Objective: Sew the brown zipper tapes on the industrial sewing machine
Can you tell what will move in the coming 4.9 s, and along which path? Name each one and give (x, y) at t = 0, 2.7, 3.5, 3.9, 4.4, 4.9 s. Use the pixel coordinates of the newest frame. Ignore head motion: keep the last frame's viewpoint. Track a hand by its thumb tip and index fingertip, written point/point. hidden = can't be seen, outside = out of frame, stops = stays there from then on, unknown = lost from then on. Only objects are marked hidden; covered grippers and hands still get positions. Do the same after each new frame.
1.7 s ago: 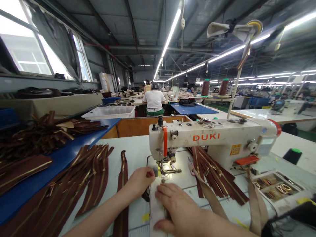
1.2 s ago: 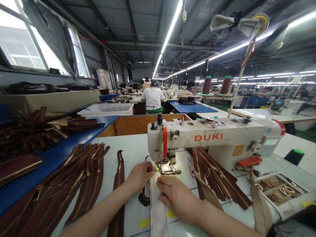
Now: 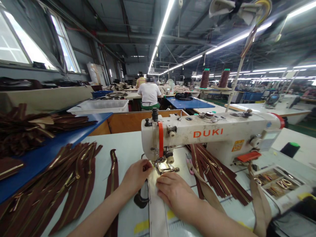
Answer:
white fabric strip: (157, 207) (112, 193) (114, 187) stops
left hand: (150, 168)/(151, 170) (132, 176)/(134, 170) (158, 162)/(157, 162) (160, 169)/(160, 172) (156, 162)/(156, 162) (159, 160)/(158, 160)
right hand: (157, 194)/(155, 192) (236, 198)/(229, 191) (190, 207)/(185, 207) (189, 206)/(186, 206) stops

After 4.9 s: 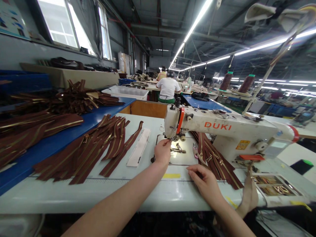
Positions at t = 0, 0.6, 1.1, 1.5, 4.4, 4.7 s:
left hand: (171, 139)/(170, 139) (172, 152)/(172, 155) (171, 172)/(171, 181) (176, 163)/(181, 162) (172, 160)/(172, 166) (171, 159)/(171, 166)
right hand: (190, 171)/(187, 171) (190, 172)/(187, 172) (175, 146)/(171, 149) (181, 160)/(180, 164) unknown

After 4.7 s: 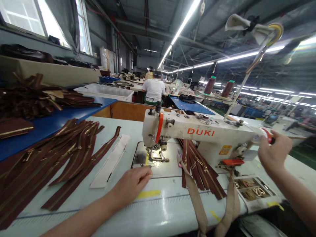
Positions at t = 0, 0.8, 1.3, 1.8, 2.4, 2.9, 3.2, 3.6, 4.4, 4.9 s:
pink thread snips with beige strap: (179, 159) (171, 172) (164, 185) (151, 198) (152, 190) (175, 175) (172, 164) (167, 158) hidden hidden
left hand: (151, 174)/(150, 182) (147, 175)/(148, 181) (145, 178)/(146, 186) (145, 178)/(147, 185) (146, 179)/(148, 188) (144, 174)/(145, 182) (142, 178)/(145, 185) (147, 173)/(148, 178) (148, 157)/(148, 162) (149, 158)/(150, 161)

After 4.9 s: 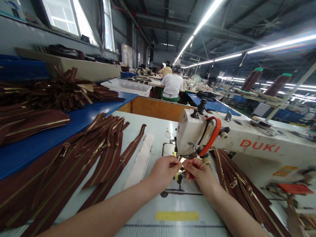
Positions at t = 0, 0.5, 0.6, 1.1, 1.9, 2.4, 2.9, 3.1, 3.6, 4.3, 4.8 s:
left hand: (181, 165)/(183, 170) (177, 160)/(180, 162) (177, 160)/(180, 162) (175, 159)/(179, 163) (178, 159)/(181, 162) (179, 158)/(183, 161) (181, 159)/(184, 160) (181, 159)/(183, 160) (181, 164)/(180, 162) (184, 162)/(177, 162) (184, 162)/(177, 161)
right hand: (183, 162)/(183, 167) (185, 160)/(187, 164) (185, 160)/(187, 164) (186, 162)/(187, 164) (185, 160)/(188, 164) (183, 159)/(185, 164) (185, 162)/(188, 167) (187, 164)/(188, 168) (188, 175)/(185, 178) (187, 163)/(185, 164) (186, 159)/(183, 161)

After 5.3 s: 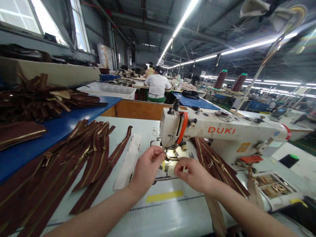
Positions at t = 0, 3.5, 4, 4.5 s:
left hand: (165, 156)/(165, 154) (159, 160)/(164, 164) stops

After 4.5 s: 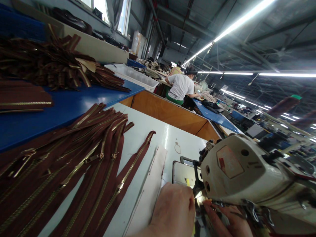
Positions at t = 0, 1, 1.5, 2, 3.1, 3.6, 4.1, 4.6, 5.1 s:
white fabric strip: (148, 190) (148, 190) (148, 190) (148, 190) (148, 190) outside outside outside outside
left hand: (186, 199)/(192, 210) (190, 196)/(193, 208) (191, 193)/(193, 204) (193, 198)/(201, 199) (148, 234)/(153, 208) outside outside outside/(197, 226) (196, 232)/(199, 211)

